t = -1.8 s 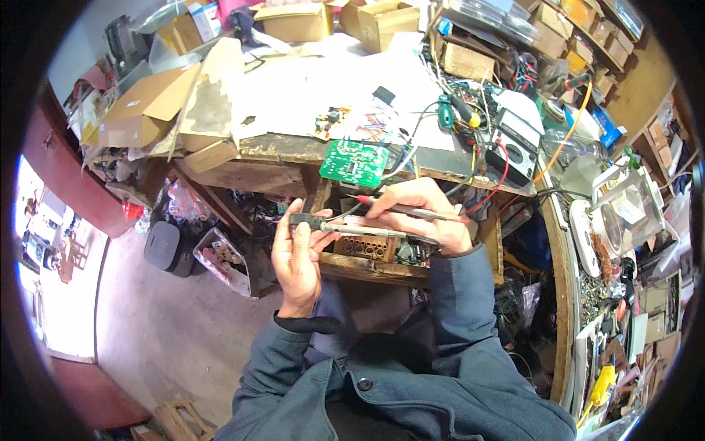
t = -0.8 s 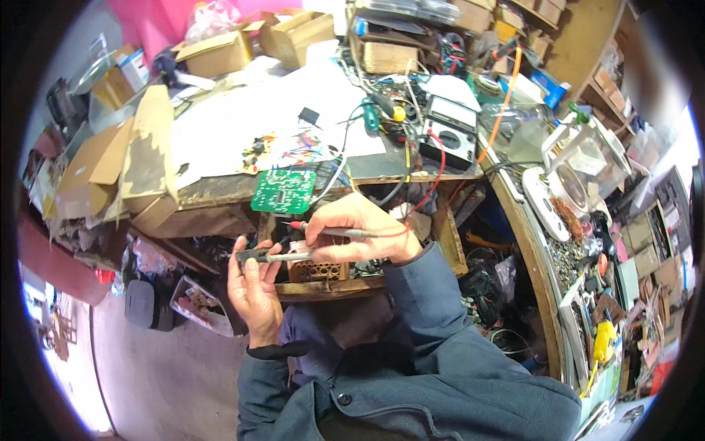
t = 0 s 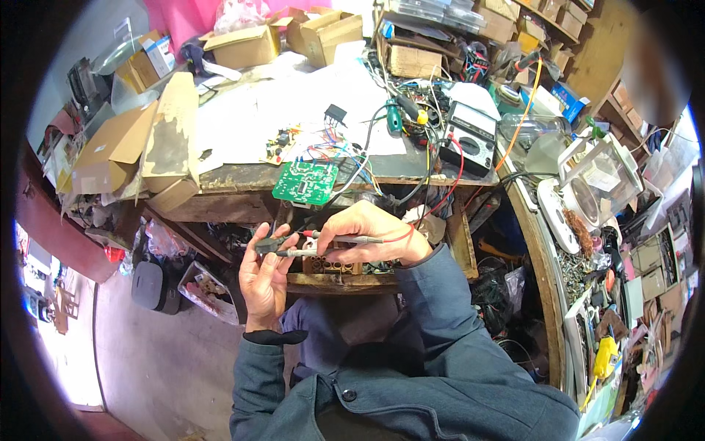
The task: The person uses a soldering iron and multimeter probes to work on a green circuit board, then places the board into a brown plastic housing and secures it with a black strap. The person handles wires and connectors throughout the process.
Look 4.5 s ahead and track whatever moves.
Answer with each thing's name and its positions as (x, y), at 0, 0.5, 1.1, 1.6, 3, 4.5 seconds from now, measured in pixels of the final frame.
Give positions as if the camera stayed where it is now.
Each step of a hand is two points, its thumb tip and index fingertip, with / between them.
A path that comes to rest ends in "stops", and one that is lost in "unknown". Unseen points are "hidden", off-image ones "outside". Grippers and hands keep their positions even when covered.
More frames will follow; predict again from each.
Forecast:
black power plug: (268, 246) (271, 243) (278, 237) (276, 239) (304, 243) (302, 236)
multimeter probe with red lead: (344, 238) (349, 232) (393, 174) (360, 128) (347, 139) (350, 139)
multimeter probe with black lead: (301, 252) (305, 249) (329, 238) (327, 239) (340, 236) (337, 228)
left hand: (273, 252)/(267, 223) (274, 251)/(269, 222) (282, 244)/(272, 213) (279, 245)/(278, 220) (309, 248)/(295, 217) (308, 241)/(297, 212)
right hand: (333, 259)/(323, 252) (336, 255)/(326, 243) (400, 177)/(371, 169) (343, 138)/(349, 136) (332, 156)/(338, 147) (336, 155)/(339, 151)

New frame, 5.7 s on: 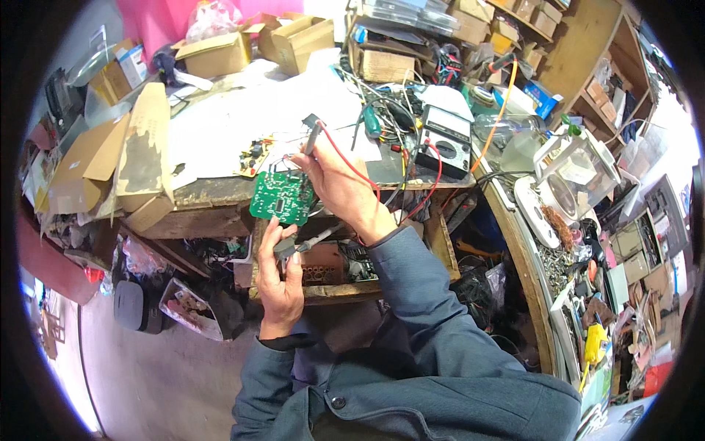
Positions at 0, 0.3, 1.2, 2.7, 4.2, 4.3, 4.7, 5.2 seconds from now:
multimeter probe with red lead: (310, 144) (314, 148) (322, 149) (328, 155) (282, 152) (279, 153) (296, 148) (290, 151)
left hand: (291, 255)/(276, 227) (296, 254)/(280, 226) (296, 255)/(282, 226) (300, 254)/(284, 226) (298, 251)/(285, 224) (296, 252)/(283, 225) (305, 252)/(288, 225) (305, 252)/(288, 225)
right hand: (295, 163)/(303, 142) (299, 162)/(309, 136) (302, 165)/(310, 157) (305, 165)/(308, 158) (276, 164)/(280, 142) (273, 164)/(280, 144) (279, 163)/(285, 152) (278, 165)/(285, 155)

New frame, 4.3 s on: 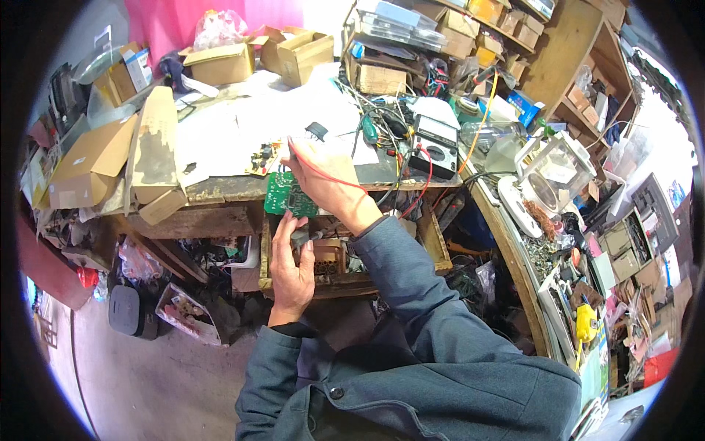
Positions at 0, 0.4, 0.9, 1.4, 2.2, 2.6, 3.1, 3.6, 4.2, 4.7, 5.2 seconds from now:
multimeter probe with red lead: (292, 153) (308, 149) (302, 152) (309, 150) (291, 140) (290, 139) (295, 137) (280, 143) (338, 233) stops
right hand: (286, 163)/(293, 145) (293, 161)/(298, 152) (291, 163)/(297, 156) (293, 160)/(296, 155) (281, 155)/(290, 141) (278, 154)/(285, 129) (282, 152)/(291, 148) (273, 155)/(284, 142) (327, 237)/(323, 225) (328, 234)/(319, 223) (332, 242)/(323, 232)

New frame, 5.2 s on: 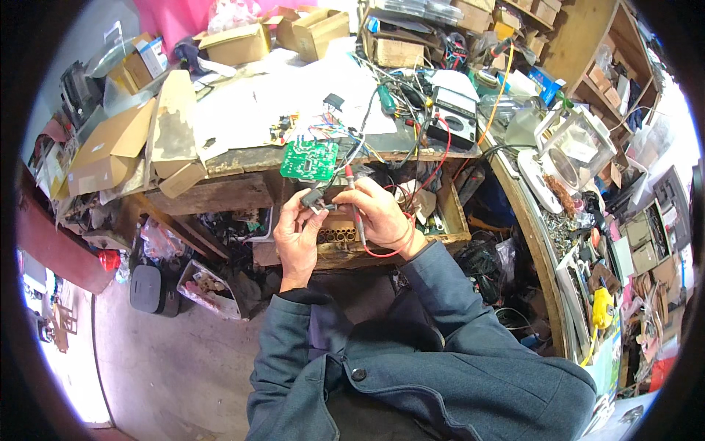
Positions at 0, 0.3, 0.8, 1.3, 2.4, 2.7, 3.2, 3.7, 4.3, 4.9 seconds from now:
black power plug: (312, 197) (310, 196) (309, 196) (307, 198) (310, 199) (308, 199) (309, 199) (305, 200) (303, 201) (297, 193)
multimeter probe with red lead: (356, 205) (357, 203) (355, 203) (372, 171) (306, 107) (306, 108) (347, 119) (385, 164) (391, 186) (365, 268)
left hand: (325, 212)/(309, 190) (319, 209)/(308, 188) (315, 205)/(305, 184) (313, 206)/(304, 186) (315, 210)/(306, 186) (313, 209)/(304, 186) (314, 209)/(304, 186) (310, 211)/(300, 187) (308, 209)/(298, 190) (302, 202)/(297, 188)
right hand: (348, 209)/(339, 199) (348, 208)/(341, 197) (342, 208)/(338, 198) (339, 166)/(333, 138) (289, 116)/(310, 119) (291, 116)/(309, 117) (328, 122)/(333, 122) (369, 159)/(368, 158) (382, 170)/(380, 198) (355, 233)/(332, 238)

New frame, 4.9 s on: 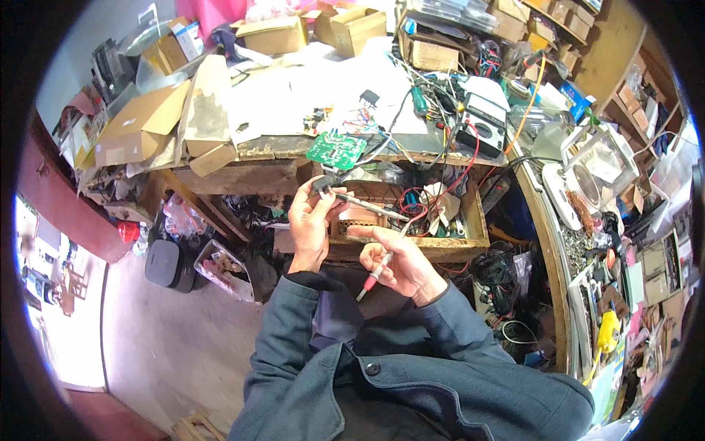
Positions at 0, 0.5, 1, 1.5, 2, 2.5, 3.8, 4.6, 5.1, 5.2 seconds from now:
black power plug: (325, 183) (329, 188) (340, 198) (342, 200) (347, 198) (346, 202) (366, 205) stops
multimeter probe with red lead: (383, 262) (411, 205) (419, 202) (404, 196) (400, 193) (407, 193) (418, 192) stops
multimeter probe with black lead: (369, 206) (385, 196) (406, 191) (392, 186) (392, 185) (396, 186) (406, 187) stops
black box capacitor with wires: (369, 97) (369, 97) (369, 97) (369, 97) (369, 97) (369, 97) (369, 97) (366, 98) (338, 81) (339, 78)
left hand: (329, 192)/(325, 178) (336, 198)/(330, 178) (354, 205)/(345, 185) (359, 210)/(347, 188) (358, 210)/(346, 190) (360, 214)/(349, 191) (315, 174)/(315, 163) (373, 111)/(356, 94) (355, 93)/(341, 79) (355, 92)/(343, 76)
right hand: (378, 227)/(354, 230) (386, 195)/(386, 191) (415, 183)/(410, 186) (397, 176)/(391, 181) (395, 174)/(392, 179) (399, 175)/(396, 179) (402, 177)/(403, 184) stops

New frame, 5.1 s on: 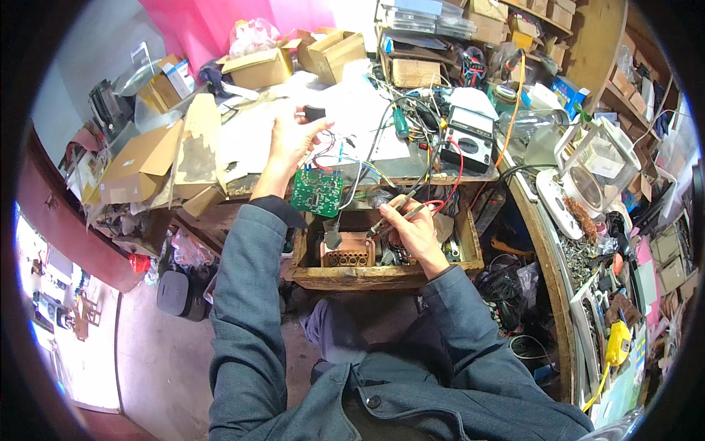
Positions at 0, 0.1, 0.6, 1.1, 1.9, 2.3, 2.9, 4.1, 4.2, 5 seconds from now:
green circuit board: (317, 192) (318, 193) (320, 194) (325, 222) (343, 223) (345, 227) (347, 227) hidden hidden (312, 214)
multimeter probe with red lead: (402, 218) (403, 219) (408, 217) (410, 219) (403, 228) (394, 249) (389, 252) (404, 245) (403, 246) (402, 252)
multimeter probe with black lead: (390, 214) (391, 213) (395, 212) (395, 214) (397, 210) (390, 224) (386, 231) (396, 224) (395, 225) (393, 230)
black box capacitor with wires: (314, 114) (313, 112) (315, 117) (324, 152) (322, 212) (328, 213) (331, 214) (342, 220) (343, 220) (336, 216)
left hand: (332, 123)/(319, 111) (331, 123)/(320, 107) (320, 124)/(319, 109) (322, 157)/(320, 142) (330, 215)/(325, 203) (335, 219)/(328, 205) (336, 222)/(329, 210) (332, 225)/(324, 211) (337, 226)/(328, 210) (346, 225)/(336, 214)
right hand: (384, 206)/(386, 215) (384, 206)/(386, 214) (389, 204)/(391, 213) (391, 206)/(392, 213) (392, 211)/(392, 201) (360, 223)/(366, 214) (352, 226)/(357, 218) (384, 223)/(386, 215) (382, 224)/(384, 216) (379, 227)/(380, 220)

